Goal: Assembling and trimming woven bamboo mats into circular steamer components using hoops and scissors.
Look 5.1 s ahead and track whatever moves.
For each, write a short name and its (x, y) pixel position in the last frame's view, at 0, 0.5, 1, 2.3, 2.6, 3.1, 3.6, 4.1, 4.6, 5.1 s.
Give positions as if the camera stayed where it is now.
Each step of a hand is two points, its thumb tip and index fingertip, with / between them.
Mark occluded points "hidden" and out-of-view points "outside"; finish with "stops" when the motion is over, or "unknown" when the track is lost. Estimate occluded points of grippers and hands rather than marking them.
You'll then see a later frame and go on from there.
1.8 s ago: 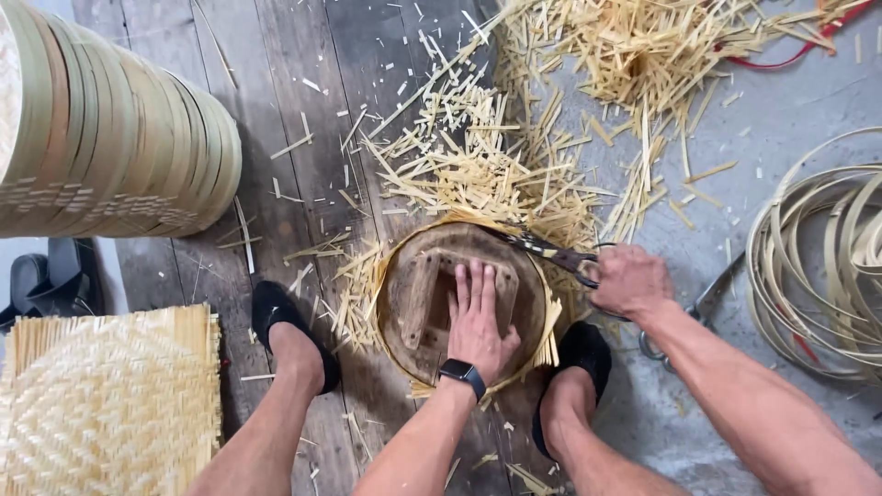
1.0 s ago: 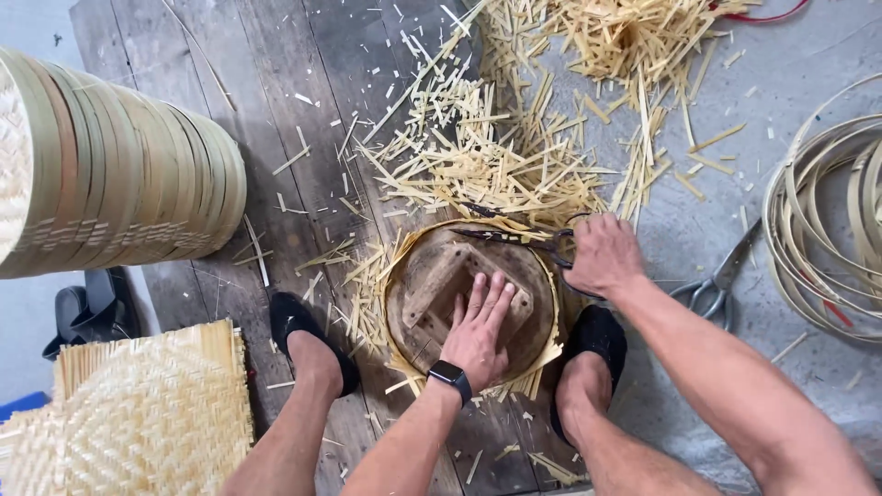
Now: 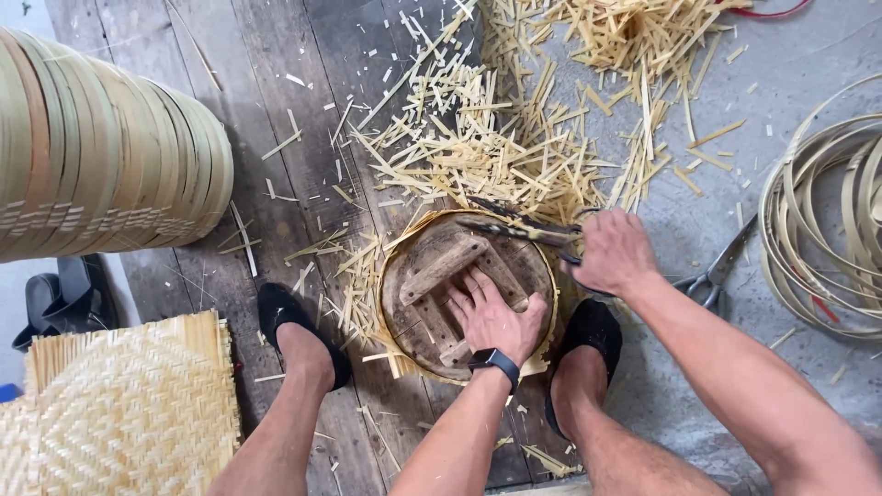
black scissors: (554, 237) (542, 228) (535, 227) (565, 233) (526, 225) (529, 228) (563, 250) (579, 249) (569, 248) (579, 255)
left hand: (538, 297)/(470, 266) (532, 328)/(481, 273) (516, 350)/(487, 280) (479, 345)/(458, 275) (502, 323)/(465, 260) (497, 336)/(482, 266) (490, 345)/(495, 274) (488, 348)/(493, 277) (482, 351)/(505, 287) (514, 291)/(444, 278)
right hand: (576, 257)/(606, 236) (573, 262)/(598, 232) (570, 252)/(594, 226) (596, 238)/(612, 239) (560, 247)/(584, 223) (563, 247)/(584, 219) (588, 275)/(607, 246) (602, 259)/(623, 260) (592, 259)/(608, 247) (607, 265)/(624, 268)

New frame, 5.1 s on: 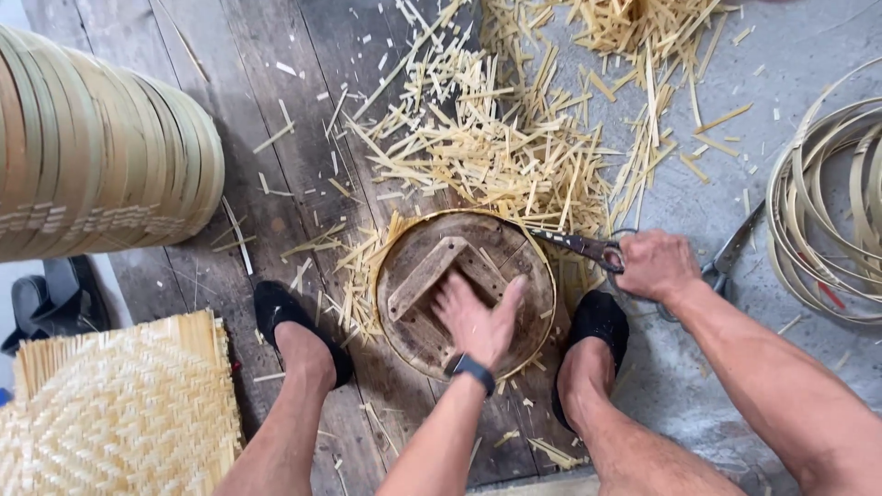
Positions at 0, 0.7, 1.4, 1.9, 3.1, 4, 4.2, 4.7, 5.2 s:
black scissors: (587, 248) (556, 232) (541, 222) (535, 219) (559, 235) (629, 209) (650, 254) (604, 174) (644, 209)
left hand: (518, 287)/(446, 273) (528, 317)/(465, 268) (511, 345)/(476, 271) (493, 359)/(487, 284) (519, 329)/(476, 262) (501, 350)/(492, 276) (494, 350)/(488, 276) (502, 345)/(492, 279) (513, 208)/(499, 207)
right hand: (616, 259)/(634, 262) (575, 256)/(610, 228) (581, 230)/(596, 223) (571, 231)/(585, 214) (588, 238)/(599, 235) (648, 225)/(665, 220) (651, 272)/(682, 273) (602, 205)/(618, 217) (590, 268)/(604, 252)

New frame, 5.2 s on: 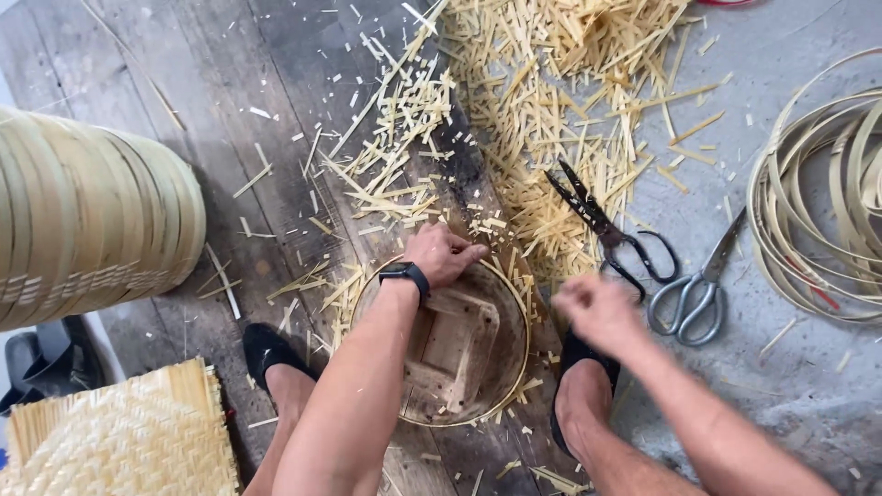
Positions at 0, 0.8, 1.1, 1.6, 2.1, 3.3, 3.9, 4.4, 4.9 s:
round wooden mold: (444, 339) (439, 330) (438, 338) (446, 335) (451, 298) (493, 323) (521, 308) (495, 305) (469, 303)
round woven bamboo tray: (444, 339) (438, 330) (438, 338) (446, 336) (452, 298) (458, 282) (378, 288) (471, 311) (470, 278)
left hand: (483, 247)/(469, 246) (378, 272)/(375, 269) (378, 276)/(373, 276) (361, 347)/(361, 344) (443, 387)/(438, 387) (419, 375)/(387, 314) (238, 295)/(278, 297) (370, 284)/(368, 276) (552, 359)/(540, 317)
right hand: (565, 298)/(577, 281) (523, 331)/(529, 332) (524, 336)/(530, 335) (530, 334)/(535, 333) (535, 323)/(540, 320) (522, 311)/(487, 288) (565, 299)/(525, 291) (572, 312)/(592, 324) (574, 326)/(583, 336)

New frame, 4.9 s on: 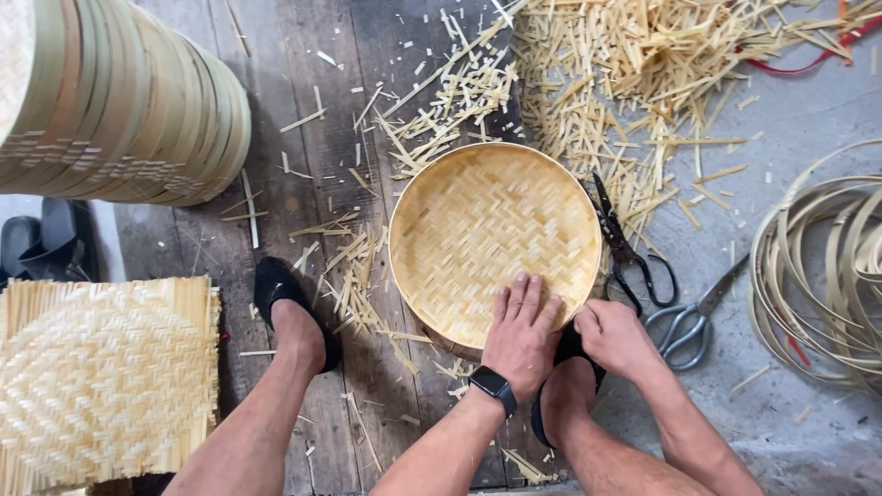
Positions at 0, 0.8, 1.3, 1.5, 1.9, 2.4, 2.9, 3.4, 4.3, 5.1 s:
round woven bamboo tray: (495, 245) (511, 241) (484, 231) (486, 208) outside outside outside stops
square woven bamboo mat: (110, 383) (110, 383) (110, 383) (110, 383) (110, 383) (110, 383) (110, 383) (118, 368) (440, 285) (472, 241)
left hand: (555, 335)/(553, 294) (541, 346)/(535, 344) (529, 353)/(531, 306) (444, 321)/(467, 293) outside/(3, 58) outside (38, 166)/outside (238, 388)/(171, 372) (412, 391)/(421, 367) (412, 259)/(378, 250)
right hand: (579, 311)/(584, 323) (588, 309)/(578, 314) (565, 302)/(551, 312) (578, 300)/(562, 308) (589, 302)/(575, 312) (594, 304)/(583, 315) (587, 298)/(588, 307) (603, 321)/(596, 321) (680, 255)/(671, 243) (552, 242)/(579, 232)

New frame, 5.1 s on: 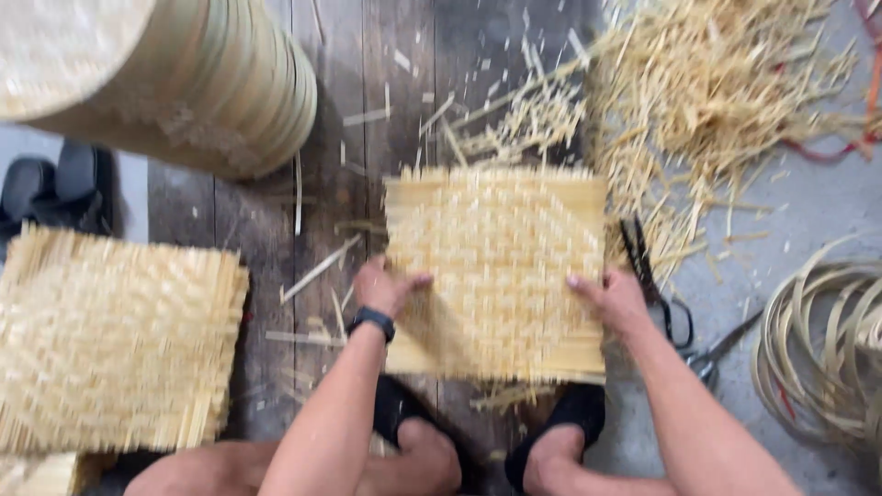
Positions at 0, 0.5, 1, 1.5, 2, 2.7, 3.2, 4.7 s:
square woven bamboo mat: (496, 273) (516, 273) (502, 276) (507, 275) (508, 271) (514, 276) (504, 332) (504, 332)
bamboo hoop: hidden hidden hidden hidden outside outside (788, 220) (609, 376)
left hand: (433, 282)/(396, 267) (452, 289)/(435, 290) (424, 277)/(410, 269) (438, 273)/(414, 261) (435, 270)/(411, 259) (441, 274)/(415, 260) (471, 222)/(450, 183) (419, 242)/(434, 277)
right hand: (571, 283)/(593, 277) (502, 326)/(503, 282) (499, 329)/(500, 282) (856, 337)/outside outside outside (880, 415)/(870, 386) (860, 297)/(844, 260)

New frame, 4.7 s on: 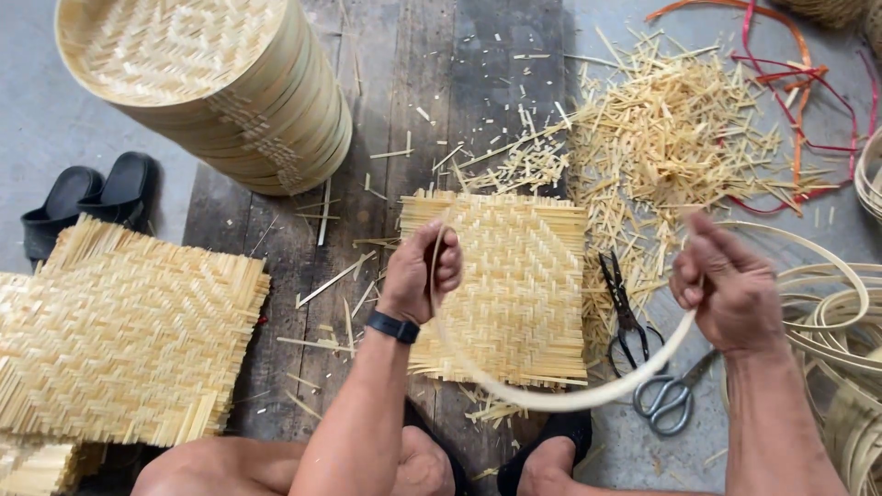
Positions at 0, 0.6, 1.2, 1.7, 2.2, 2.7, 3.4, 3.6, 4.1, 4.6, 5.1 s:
square woven bamboo mat: (496, 289) (496, 289) (496, 289) (496, 289) (496, 289) (496, 289) (496, 289) (496, 289) (489, 215) (492, 208) (492, 228)
bamboo hoop: (565, 310) (541, 267) (527, 298) (509, 263) (475, 286) (474, 282) (473, 282) (473, 287) (487, 271) (483, 281) (479, 282)
left hand: (430, 217)/(440, 243) (413, 221)/(428, 246) (413, 235)/(424, 262) (389, 255)/(410, 268) (396, 286)/(388, 276) (392, 284)/(384, 276) (394, 284)/(390, 279) (393, 282)/(389, 281) (479, 206)/(477, 196) (480, 205)/(477, 204) (477, 205)/(466, 221)
right hand: (704, 245)/(692, 223) (676, 249)/(654, 271) (649, 233)/(654, 266) (617, 255)/(601, 261) (550, 285)/(555, 275) (547, 287)/(553, 281) (550, 286)/(557, 282) (550, 284)/(554, 281) (442, 349)/(443, 307) (490, 215)/(491, 210) (530, 217)/(525, 248)

